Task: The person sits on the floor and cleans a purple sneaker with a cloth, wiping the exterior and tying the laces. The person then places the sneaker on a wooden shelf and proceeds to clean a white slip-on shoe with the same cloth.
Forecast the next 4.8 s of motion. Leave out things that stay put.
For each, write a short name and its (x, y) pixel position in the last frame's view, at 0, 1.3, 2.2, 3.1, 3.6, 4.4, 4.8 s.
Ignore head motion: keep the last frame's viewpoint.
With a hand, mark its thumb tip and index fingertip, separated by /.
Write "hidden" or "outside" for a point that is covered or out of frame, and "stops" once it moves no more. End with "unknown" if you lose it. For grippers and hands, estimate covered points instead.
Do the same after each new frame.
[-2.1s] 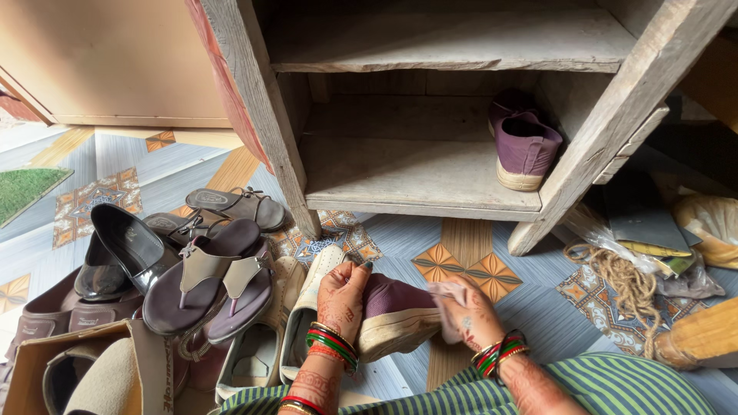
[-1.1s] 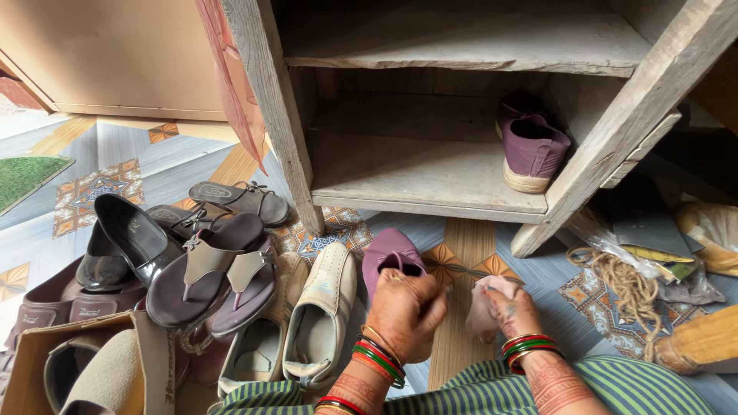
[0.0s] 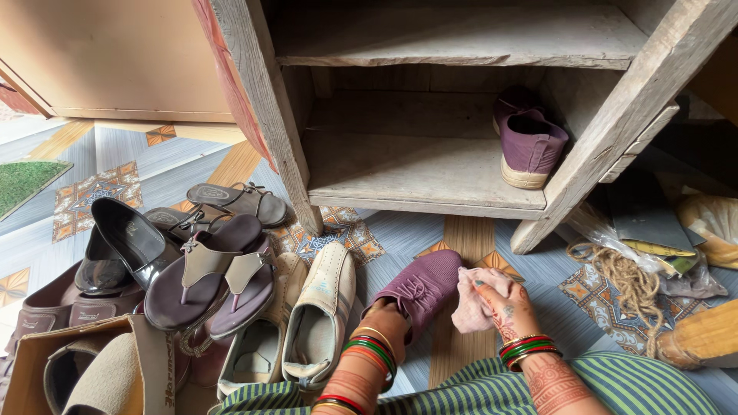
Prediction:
purple lace-up sneaker: (415, 295) (416, 326) (420, 327) (422, 324) (419, 304) (417, 287) (427, 289)
pink cloth: (475, 300) (430, 303) (415, 302) (406, 302) (479, 291) (486, 289) (455, 271)
left hand: (397, 346)/(406, 328) (400, 305)/(403, 304) (415, 316)/(418, 306) (424, 310)/(427, 301) (410, 303)/(411, 296) (403, 312)/(403, 313) (425, 303)/(420, 301)
right hand: (479, 285)/(475, 277) (431, 315)/(426, 298) (425, 323)/(403, 293) (413, 301)/(392, 287) (482, 306)/(479, 283) (494, 291)/(496, 267) (464, 296)/(460, 271)

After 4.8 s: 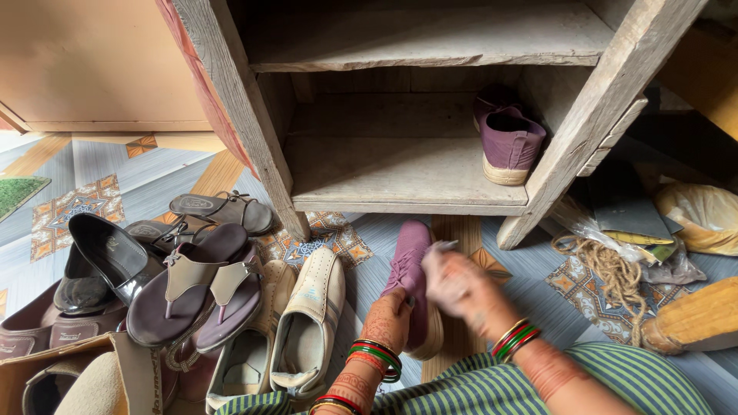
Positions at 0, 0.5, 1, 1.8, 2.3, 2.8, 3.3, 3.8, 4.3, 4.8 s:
purple lace-up sneaker: (413, 286) (406, 266) (398, 262) (386, 272) (436, 186) (460, 130) (476, 141) (466, 132) stops
pink cloth: (441, 267) (408, 297) (405, 320) (494, 279) (496, 279) (492, 279) (498, 264) (494, 263) (474, 270) (448, 291)
left hand: (411, 300)/(407, 299) (388, 289)/(386, 278) (379, 286)/(381, 275) (369, 252)/(362, 242) (467, 246)/(455, 193) (467, 183)/(474, 147) (476, 200)/(418, 141) (459, 178)/(436, 135) (455, 188)/(439, 148) (332, 248)/(328, 220)
right hand: (450, 291)/(445, 266) (419, 307)/(404, 290) (418, 350)/(400, 330) (495, 296)/(491, 270) (510, 301)/(496, 264) (499, 289)/(493, 262) (503, 271)/(506, 254) (500, 263)/(493, 250) (479, 274)/(475, 259) (450, 296)/(449, 279)

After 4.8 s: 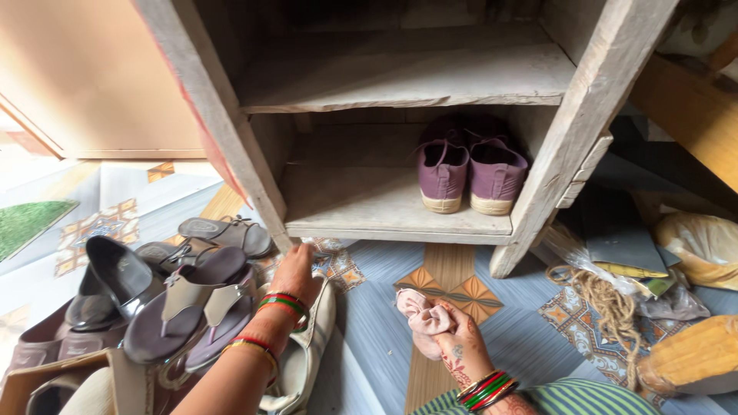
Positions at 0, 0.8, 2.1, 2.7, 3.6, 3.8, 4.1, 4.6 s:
pink cloth: (424, 319) (427, 327) (319, 268) (301, 262) (314, 268) (352, 280) (360, 282) (348, 301)
white slip-on shoe: (307, 344) (315, 323) (401, 337) (396, 294) (390, 307) (419, 332) (422, 332) (412, 322)
left hand: (315, 276)/(312, 249) (317, 306)/(313, 307) (330, 283)/(321, 263) (317, 274)/(308, 254) (323, 276)/(306, 251) (383, 317)/(368, 255) (397, 303)/(383, 249) (354, 302)/(353, 303)
right hand: (426, 325)/(426, 308) (434, 328)/(434, 310) (366, 391)/(358, 362) (414, 299)/(409, 272) (393, 323)/(399, 303) (409, 326)/(413, 309) (408, 317)/(409, 301) (392, 340)/(408, 323)

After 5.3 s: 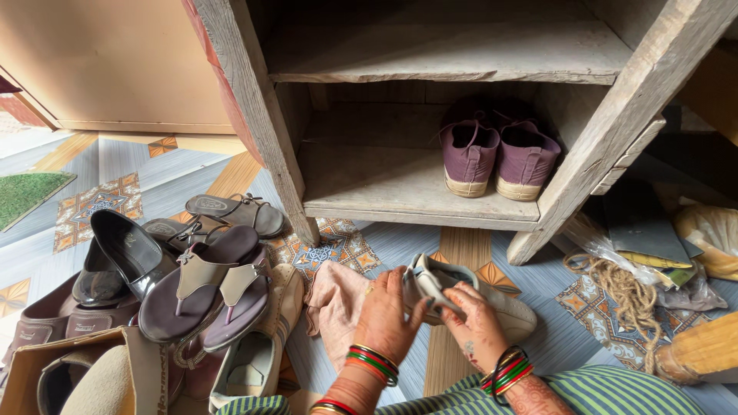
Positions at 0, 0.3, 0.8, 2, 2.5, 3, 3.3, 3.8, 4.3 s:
white slip-on shoe: (467, 300) (453, 301) (441, 302) (445, 297) (443, 305) (460, 304) (462, 299) (473, 312) (487, 313)
left hand: (425, 302)/(402, 270) (437, 304)/(414, 260) (386, 263)/(386, 264) (422, 293)/(426, 273) (409, 294)/(400, 281) (420, 303)/(423, 272) (428, 295)/(429, 265) (451, 301)/(457, 281) (466, 317)/(470, 289)
right hand: (442, 311)/(446, 291) (460, 304)/(456, 288) (451, 305)/(445, 293) (439, 283)/(439, 280) (436, 306)/(441, 293) (496, 293)/(485, 286) (496, 278)/(480, 268) (483, 275)/(465, 262) (498, 274)/(483, 278)

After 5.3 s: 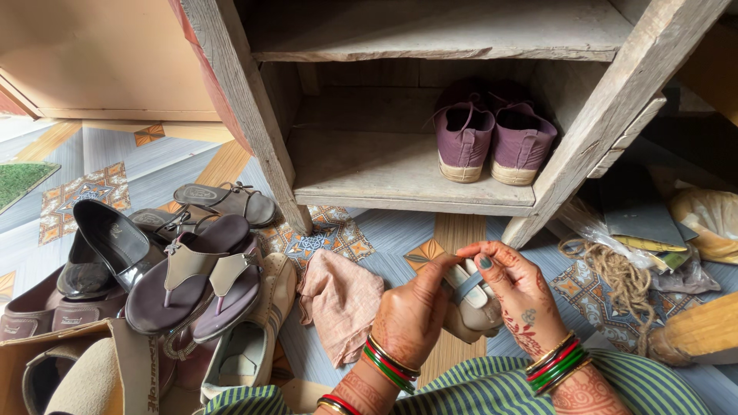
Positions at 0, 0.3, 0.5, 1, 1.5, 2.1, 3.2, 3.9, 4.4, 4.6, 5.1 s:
pink cloth: (340, 300) (340, 300) (340, 300) (340, 300) (340, 300) (340, 300) (383, 266) (404, 285) (412, 262) (405, 281) (394, 273)
white slip-on shoe: (469, 300) (469, 306) (457, 301) (424, 299) (429, 292) (459, 290) (480, 291) (486, 294) (490, 294) (489, 299) (495, 302)
left hand: (443, 290)/(449, 257) (447, 299)/(456, 265) (423, 266)/(423, 257) (396, 256)/(404, 252) (386, 261)/(394, 257) (382, 267)/(387, 269) (375, 276)/(368, 266) (419, 320)/(406, 304) (419, 325)/(416, 285) (404, 334)/(396, 297) (438, 331)/(416, 283)
right hand: (481, 258)/(463, 258) (476, 260)/(463, 261) (467, 265)/(456, 261) (432, 294)/(420, 264) (418, 283)/(417, 256) (368, 268)/(372, 233) (419, 302)/(419, 280) (426, 302)/(428, 279) (432, 297)/(438, 272) (428, 298)/(432, 282) (434, 288)/(438, 276)

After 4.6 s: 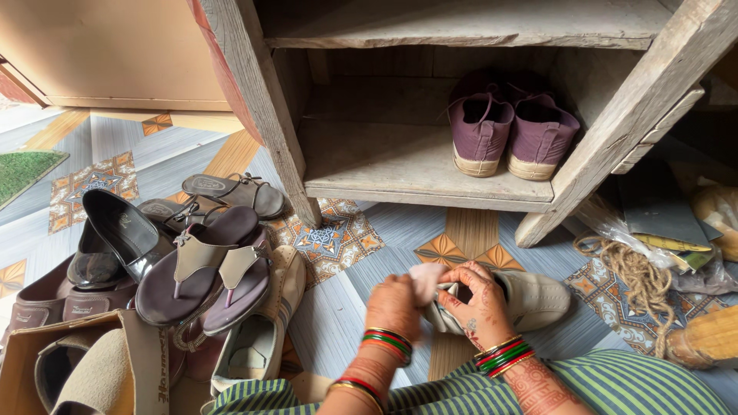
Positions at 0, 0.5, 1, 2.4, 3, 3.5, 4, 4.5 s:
pink cloth: (424, 282) (413, 273) (413, 279) (402, 336) (424, 276) (421, 280) (352, 292) (352, 292)
white slip-on shoe: (510, 301) (517, 304) (522, 307) (527, 312) (521, 308) (513, 307) (467, 303) (481, 317)
left hand: (417, 333)/(408, 295) (453, 331)/(430, 281) (444, 312)/(431, 281) (402, 335)/(404, 323) (439, 312)/(440, 292) (431, 319)/(418, 287) (421, 286)/(431, 241) (444, 301)/(444, 285)
right hand: (442, 296)/(447, 281) (449, 286)/(453, 275) (451, 286)/(455, 274) (453, 282)/(457, 272) (460, 320)/(456, 309) (455, 296)/(449, 284) (479, 290)/(464, 281) (498, 288)/(481, 281)

